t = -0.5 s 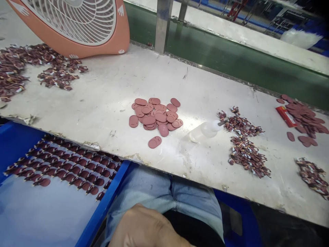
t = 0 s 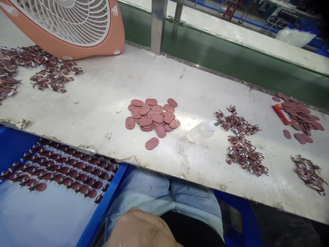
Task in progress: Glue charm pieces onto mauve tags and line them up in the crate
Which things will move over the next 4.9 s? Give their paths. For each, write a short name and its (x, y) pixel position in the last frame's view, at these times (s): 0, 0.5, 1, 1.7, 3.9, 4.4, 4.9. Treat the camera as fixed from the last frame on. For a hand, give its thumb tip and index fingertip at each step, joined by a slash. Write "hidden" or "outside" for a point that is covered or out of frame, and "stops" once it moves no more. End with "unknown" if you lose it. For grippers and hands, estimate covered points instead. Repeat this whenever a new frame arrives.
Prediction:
mauve oval tag: hidden (176, 220) (179, 219) (175, 220) (45, 195) (45, 195) hidden
small brown charm piece: hidden (188, 245) (188, 234) (181, 222) (31, 203) (32, 203) hidden

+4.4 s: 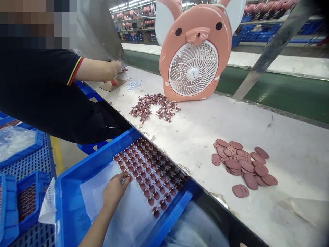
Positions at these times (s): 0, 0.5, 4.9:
mauve oval tag: (130, 178) hidden (156, 186)
small brown charm piece: (124, 180) hidden (154, 183)
left hand: (130, 177)/(128, 176) (169, 181)/(172, 170) unknown

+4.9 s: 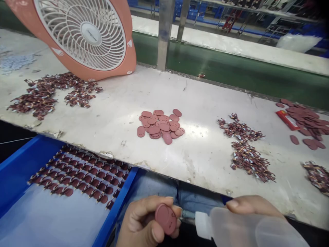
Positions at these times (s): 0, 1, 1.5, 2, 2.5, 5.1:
mauve oval tag: hidden hidden hidden (200, 229) (197, 232) (180, 222)
small brown charm piece: hidden hidden (250, 168) (223, 228) (212, 233) (192, 243)

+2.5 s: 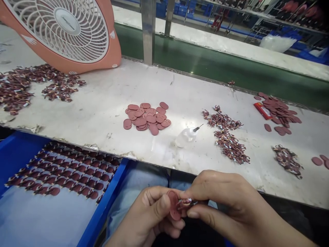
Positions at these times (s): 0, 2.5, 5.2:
mauve oval tag: (174, 205) (159, 199) (157, 196)
small brown charm piece: (185, 203) (168, 214) (164, 211)
left hand: (173, 193)/(181, 207) (160, 197)/(170, 193) (154, 189)/(168, 193)
right hand: (189, 211)/(177, 209) (176, 214)/(161, 214) (175, 214)/(156, 188)

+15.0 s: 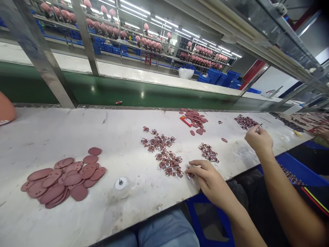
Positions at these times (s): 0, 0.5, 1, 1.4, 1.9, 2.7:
small brown charm piece: (190, 174) (200, 174) outside outside outside hidden
right hand: (192, 173)/(187, 172) (193, 173)/(194, 174) outside outside outside unknown

